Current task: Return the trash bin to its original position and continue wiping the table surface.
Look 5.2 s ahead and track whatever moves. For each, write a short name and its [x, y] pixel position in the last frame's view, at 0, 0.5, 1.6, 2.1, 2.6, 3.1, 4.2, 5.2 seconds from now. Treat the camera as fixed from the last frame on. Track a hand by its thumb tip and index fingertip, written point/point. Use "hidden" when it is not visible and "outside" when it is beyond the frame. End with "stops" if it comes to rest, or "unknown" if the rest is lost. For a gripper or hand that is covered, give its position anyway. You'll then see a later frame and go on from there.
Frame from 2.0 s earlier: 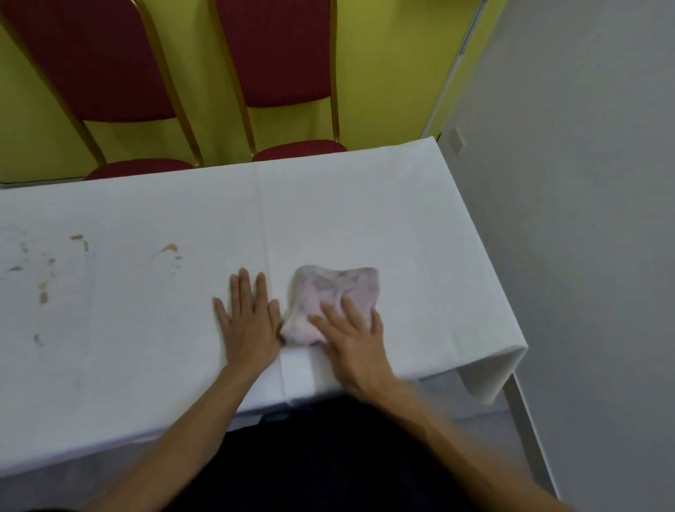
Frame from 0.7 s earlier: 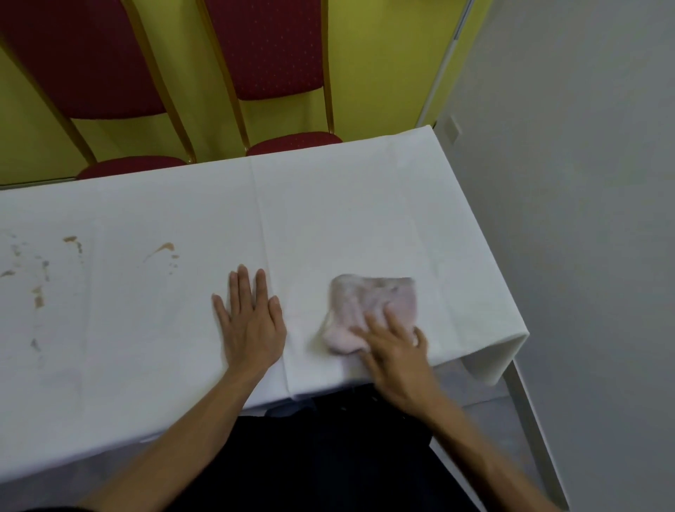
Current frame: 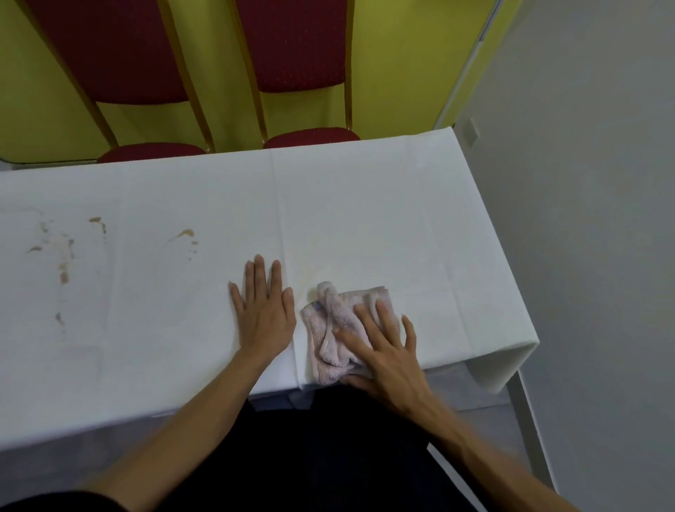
pale pink cleaning cloth: [348, 330] [327, 290] [173, 240] [223, 203] [157, 247] [81, 249] [170, 234] [194, 233]
left hand: [285, 289]/[271, 263] [222, 297]/[239, 281] [116, 314]/[109, 285] [111, 313]/[101, 283] [119, 314]/[106, 283] [120, 316]/[116, 284] [117, 312]/[108, 281] [117, 313]/[107, 281]
right hand: [342, 379]/[341, 333] [327, 304]/[324, 286] [166, 258]/[165, 229] [228, 220]/[226, 195] [181, 264]/[148, 238] [88, 277]/[67, 259] [201, 254]/[181, 223] [208, 255]/[194, 235]

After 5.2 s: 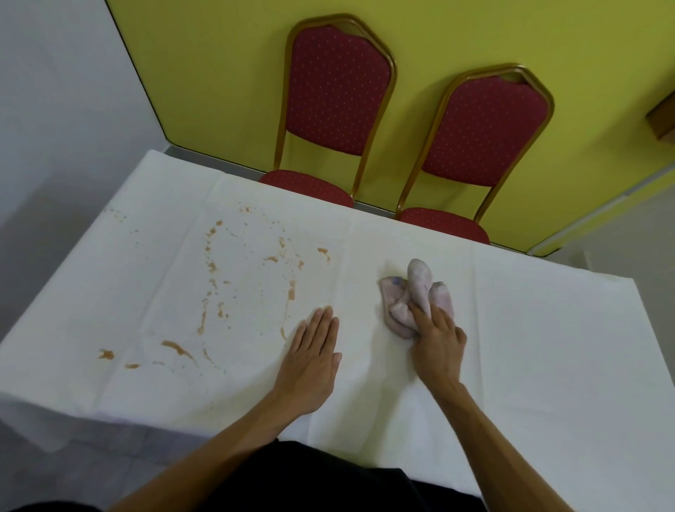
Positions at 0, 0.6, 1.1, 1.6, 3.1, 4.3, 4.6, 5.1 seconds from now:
pale pink cleaning cloth: [415, 301] [386, 313] [372, 338] [294, 382] [115, 397] [178, 304] [67, 355] [129, 327]
left hand: [337, 351]/[330, 315] [337, 351]/[331, 317] [338, 362]/[333, 320] [247, 402]/[219, 372] [97, 386]/[48, 365] [90, 389]/[52, 365] [90, 396]/[55, 365] [89, 391]/[53, 370]
right hand: [423, 327]/[412, 302] [391, 353]/[376, 320] [367, 378]/[356, 353] [297, 425]/[282, 384] [122, 435]/[115, 398] [182, 333]/[178, 293] [76, 384]/[50, 346] [138, 363]/[119, 320]

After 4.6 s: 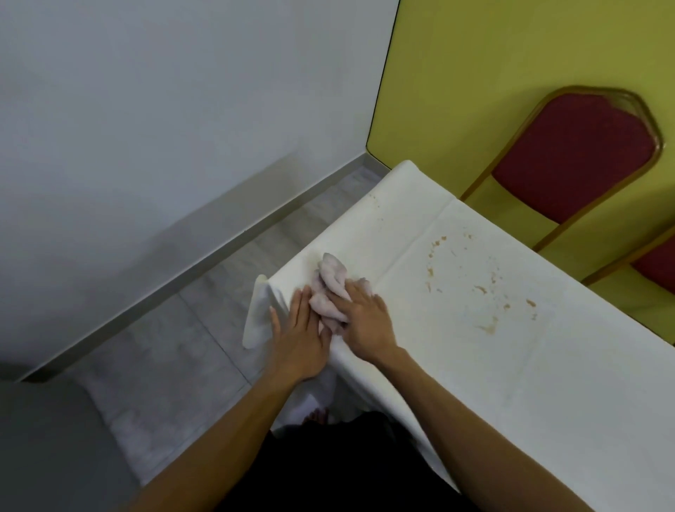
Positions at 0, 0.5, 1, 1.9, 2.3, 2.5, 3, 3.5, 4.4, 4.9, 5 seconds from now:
pale pink cleaning cloth: [335, 291] [372, 292] [448, 304] [443, 334] [518, 340] [476, 334] [508, 325] [533, 293] [426, 269] [528, 261] [507, 246]
left hand: [328, 327]/[315, 293] [331, 323]/[310, 295] [346, 307]/[328, 281] [386, 320]/[366, 291] [388, 319]/[368, 289] [389, 319]/[369, 290] [387, 316]/[370, 285] [390, 310]/[372, 278] [406, 291]/[398, 258] stops
right hand: [333, 315]/[328, 280] [367, 321]/[368, 283] [453, 332]/[446, 296] [440, 366]/[443, 326] [521, 370]/[524, 336] [461, 361]/[472, 327] [519, 362]/[513, 322] [519, 301]/[525, 290] [413, 285]/[423, 261] [524, 270]/[532, 263] [487, 262]/[506, 246]

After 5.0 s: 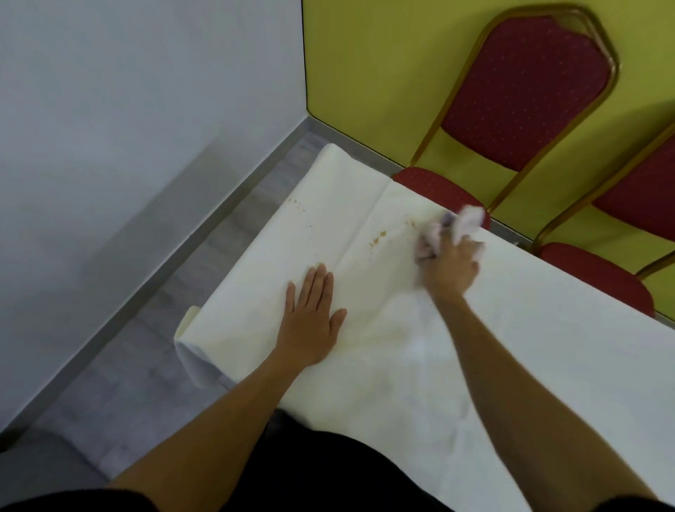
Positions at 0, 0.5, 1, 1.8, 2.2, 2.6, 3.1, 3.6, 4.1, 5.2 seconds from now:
pale pink cleaning cloth: [451, 234] [408, 218] [350, 257] [371, 269] [391, 257] [380, 267] [362, 265] [444, 271] [318, 294] [346, 189]
left hand: [340, 308]/[326, 273] [339, 308]/[326, 273] [341, 310]/[327, 277] [339, 311]/[325, 277] [338, 311]/[325, 274] [338, 311]/[325, 274] [340, 310]/[327, 273] [338, 312]/[324, 275] [282, 283]/[264, 255] [274, 292]/[265, 262]
right hand: [431, 257]/[450, 233] [420, 244]/[411, 214] [349, 292]/[346, 252] [377, 301]/[369, 261] [393, 277]/[394, 249] [396, 293]/[384, 256] [353, 295]/[359, 258] [448, 296]/[448, 264] [310, 326]/[309, 288] [344, 211]/[349, 184]

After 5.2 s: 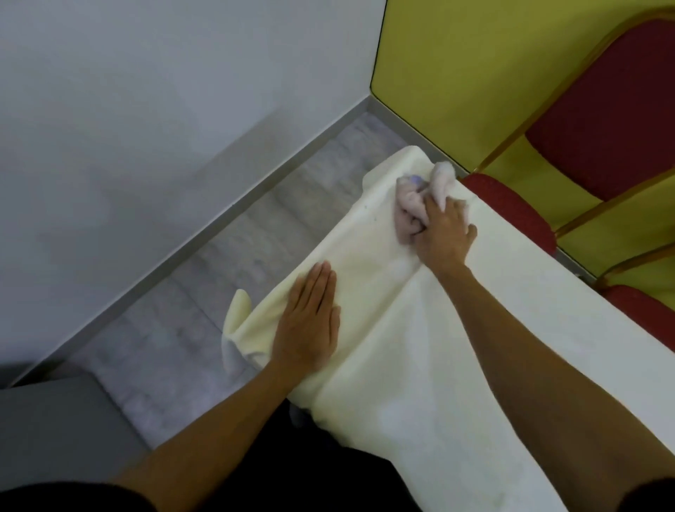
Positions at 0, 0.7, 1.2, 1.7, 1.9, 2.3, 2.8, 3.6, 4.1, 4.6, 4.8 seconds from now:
pale pink cleaning cloth: [426, 203] [384, 215] [347, 248] [380, 203] [349, 246] [451, 254] [334, 340] [294, 355] [399, 324] [342, 379] [343, 377]
left hand: [333, 305]/[328, 272] [334, 307]/[329, 272] [334, 310]/[330, 276] [334, 308]/[328, 274] [333, 307]/[329, 271] [325, 327]/[319, 293] [301, 375]/[274, 340] [300, 392]/[272, 352] [289, 385]/[263, 351] stops
right hand: [420, 227]/[429, 198] [391, 228]/[392, 206] [329, 262]/[333, 241] [370, 231]/[378, 210] [354, 276]/[343, 251] [465, 285]/[460, 253] [349, 385]/[334, 346] [292, 389]/[292, 357] [413, 339]/[404, 324] [353, 420]/[344, 387] [351, 423]/[342, 385]

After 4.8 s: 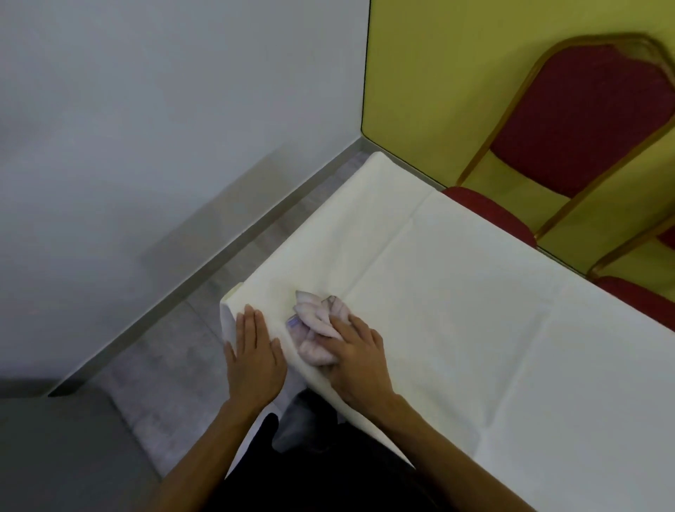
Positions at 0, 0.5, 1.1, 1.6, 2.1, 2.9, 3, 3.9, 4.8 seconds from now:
pale pink cleaning cloth: [317, 326] [348, 312] [386, 305] [429, 248] [344, 292] [356, 328] [366, 330] [397, 352] [438, 360]
left hand: [272, 338]/[252, 313] [301, 334]/[289, 304] [338, 335]/[322, 304] [340, 340]/[321, 306] [338, 343]/[321, 309] [347, 352]/[328, 322] [343, 354]/[326, 319] [379, 363]/[364, 330] [375, 356]/[367, 325]
right hand: [324, 364]/[316, 333] [372, 328]/[356, 297] [366, 350]/[367, 321] [432, 276]/[423, 259] [353, 332]/[338, 313] [356, 379]/[341, 369] [370, 387]/[353, 374] [399, 385]/[394, 361] [436, 387]/[436, 361]

